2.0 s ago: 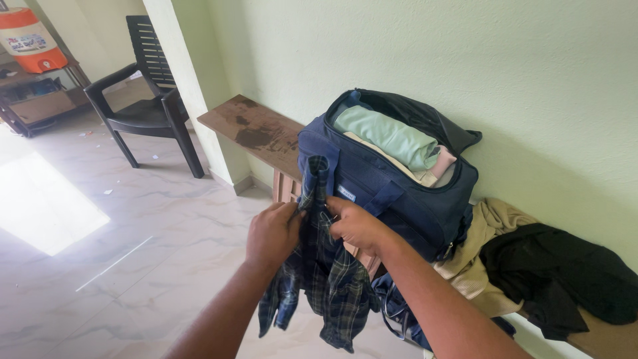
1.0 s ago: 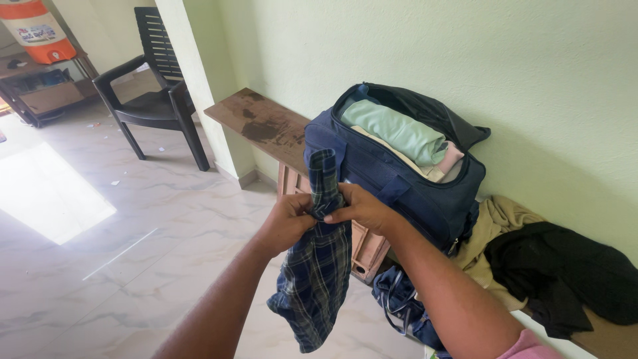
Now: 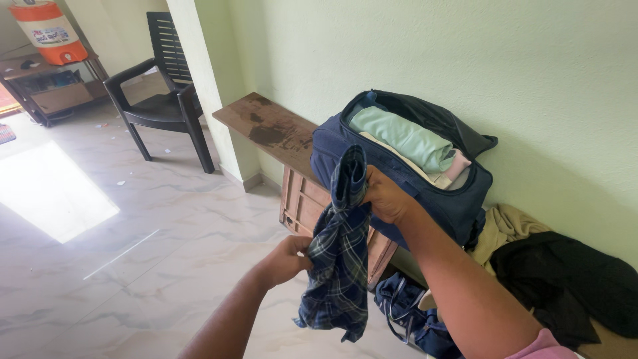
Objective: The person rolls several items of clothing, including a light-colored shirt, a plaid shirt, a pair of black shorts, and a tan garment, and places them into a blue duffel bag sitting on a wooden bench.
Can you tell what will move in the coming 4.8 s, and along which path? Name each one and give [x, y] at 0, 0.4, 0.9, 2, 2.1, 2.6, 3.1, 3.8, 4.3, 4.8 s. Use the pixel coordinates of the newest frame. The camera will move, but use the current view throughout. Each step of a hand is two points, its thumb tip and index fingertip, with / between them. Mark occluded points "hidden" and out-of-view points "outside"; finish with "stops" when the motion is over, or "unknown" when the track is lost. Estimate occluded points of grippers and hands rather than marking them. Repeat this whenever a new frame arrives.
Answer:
blue plaid shirt: [339, 251] [346, 248] [317, 249] [330, 246] [333, 247] [329, 270] [326, 260] [315, 233] [311, 242] [306, 250]
left hand: [310, 268]/[324, 256] [323, 262]/[327, 251] [280, 214]/[273, 220] [316, 223]/[320, 209] [323, 232]/[315, 212] [319, 197]/[326, 197] [316, 191]/[293, 181] [290, 205]/[308, 219] [290, 202]/[303, 206] [280, 198]/[306, 206]
right hand: [349, 204]/[343, 185] [358, 193]/[350, 176] [361, 188]/[351, 175] [351, 193]/[341, 177] [349, 188]/[340, 173] [334, 250]/[323, 185] [318, 218]/[315, 197] [318, 194]/[313, 196] [312, 207]/[322, 208] [292, 241]/[306, 197]

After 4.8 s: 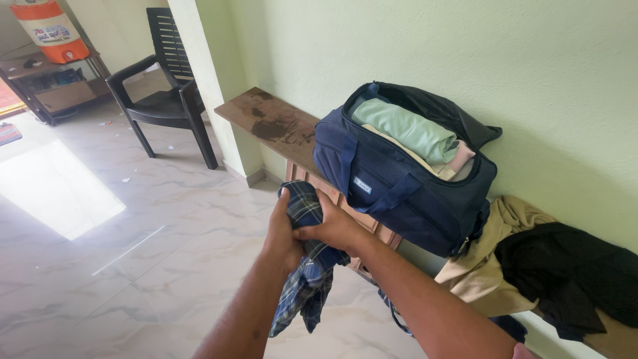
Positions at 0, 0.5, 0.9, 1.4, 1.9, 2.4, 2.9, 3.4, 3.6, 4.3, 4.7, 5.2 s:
blue plaid shirt: [310, 244] [309, 218] [309, 221] [302, 208] [305, 206] [307, 205] [303, 205] [305, 218] [306, 209] [296, 193] [305, 181] [307, 190]
left hand: [283, 193]/[309, 200] [283, 194]/[315, 198] [293, 198]/[311, 199] [285, 185]/[297, 197] [267, 197]/[298, 202] [287, 200]/[311, 207] [294, 195]/[314, 214] [282, 186]/[279, 179] [265, 193]/[304, 195] [287, 187]/[301, 191] [288, 180]/[294, 172] [290, 179]/[311, 183]
right hand: [296, 235]/[309, 191] [314, 205]/[309, 190] [313, 199]/[329, 186] [311, 208]/[323, 180] [323, 194]/[317, 186] [323, 195]/[319, 191] [318, 214]/[328, 193] [328, 218]/[319, 186] [331, 214]/[323, 184] [321, 192]/[317, 185] [324, 192]/[333, 170] [339, 182]/[322, 193]

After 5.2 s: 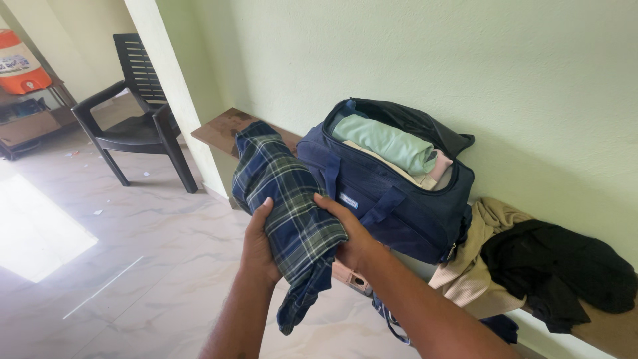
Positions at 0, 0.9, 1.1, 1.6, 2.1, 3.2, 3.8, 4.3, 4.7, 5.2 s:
blue plaid shirt: [287, 209] [288, 149] [313, 136] [362, 114] [378, 118] [388, 151] [394, 160] [392, 156] [393, 153] [387, 158]
left hand: [268, 200]/[291, 201] [274, 133]/[295, 129] [301, 123]/[319, 122] [332, 85]/[350, 97] [352, 76]/[354, 91] [370, 93]/[363, 104] [393, 136]/[380, 134] [396, 132]/[379, 131] [395, 124]/[392, 120] [408, 126]/[407, 124]
right hand: [319, 198]/[303, 210] [369, 155]/[321, 187] [396, 132]/[360, 162] [416, 116]/[408, 120] [431, 112]/[424, 114] [425, 151]/[427, 158] [416, 142]/[422, 139] [396, 145]/[410, 153] [396, 143]/[417, 143] [395, 156]/[405, 136]

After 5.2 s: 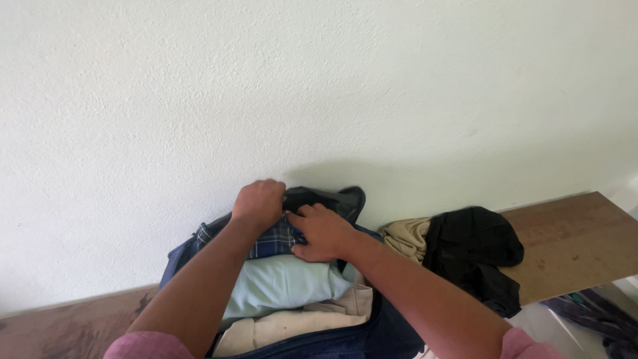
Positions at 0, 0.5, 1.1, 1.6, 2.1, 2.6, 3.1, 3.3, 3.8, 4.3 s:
blue plaid shirt: [274, 237] [291, 229] [275, 227] [265, 225] stops
black T-shirt: [474, 251] [474, 251] [474, 251] [474, 251] [485, 247] [472, 243] [482, 247] [494, 254] [531, 291] [521, 343]
left hand: [280, 198]/[277, 194] [289, 218]/[276, 203] [290, 229]/[274, 216] [397, 240]/[386, 229] [465, 286]/[449, 267] [459, 299]/[451, 271] [482, 301]/[477, 251] [496, 299]/[492, 253] [530, 258]/[531, 246] [562, 312]/[543, 284]
right hand: [296, 251]/[288, 214] [298, 240]/[298, 209] [310, 248]/[311, 220] [411, 250]/[416, 241] [473, 293]/[476, 281] [480, 310]/[478, 290] [506, 287]/[498, 270] [526, 279]/[501, 253] [583, 269]/[587, 224] [542, 329]/[511, 308]

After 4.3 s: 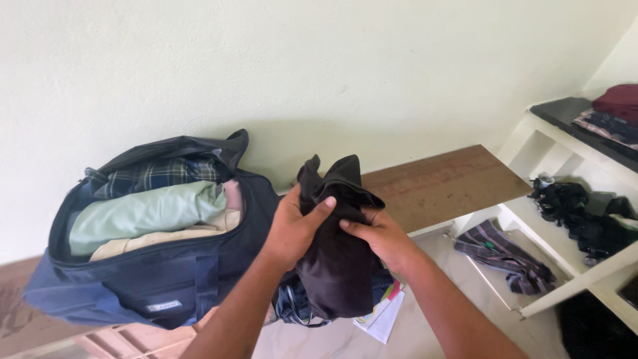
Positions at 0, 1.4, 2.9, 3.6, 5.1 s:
black T-shirt: [337, 239] [275, 306] outside [232, 337] outside
left hand: [332, 201]/[332, 188] [185, 301]/[183, 303] [183, 340]/[213, 324] [133, 309]/[105, 318] [214, 344]/[235, 295]
right hand: [343, 224]/[335, 217] [252, 240]/[244, 241] outside/[234, 341] [272, 256]/[283, 242] [256, 326]/[209, 293]

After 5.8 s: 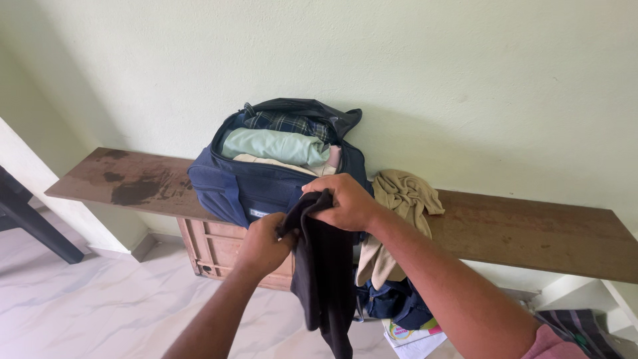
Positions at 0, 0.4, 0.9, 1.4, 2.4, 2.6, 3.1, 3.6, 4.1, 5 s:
black T-shirt: [324, 264] [313, 253] [327, 247] [336, 244] [329, 267] [328, 262] [313, 265] [314, 268] [313, 267] [311, 246]
left hand: [292, 234]/[290, 225] [255, 228]/[257, 219] [263, 243]/[258, 250] [313, 245]/[298, 235] [314, 226]/[318, 221] [299, 223]/[324, 227] [304, 198]/[306, 210] [309, 241]/[287, 180] [295, 207]/[297, 222] [297, 213]/[275, 210]
right hand: [308, 212]/[300, 193] [314, 200]/[328, 201] [322, 178]/[335, 183] [319, 174]/[326, 177] [316, 208]/[329, 202] [316, 188]/[320, 190] [310, 232]/[320, 183] [304, 239]/[309, 236] [304, 224]/[307, 188] [304, 199]/[312, 208]

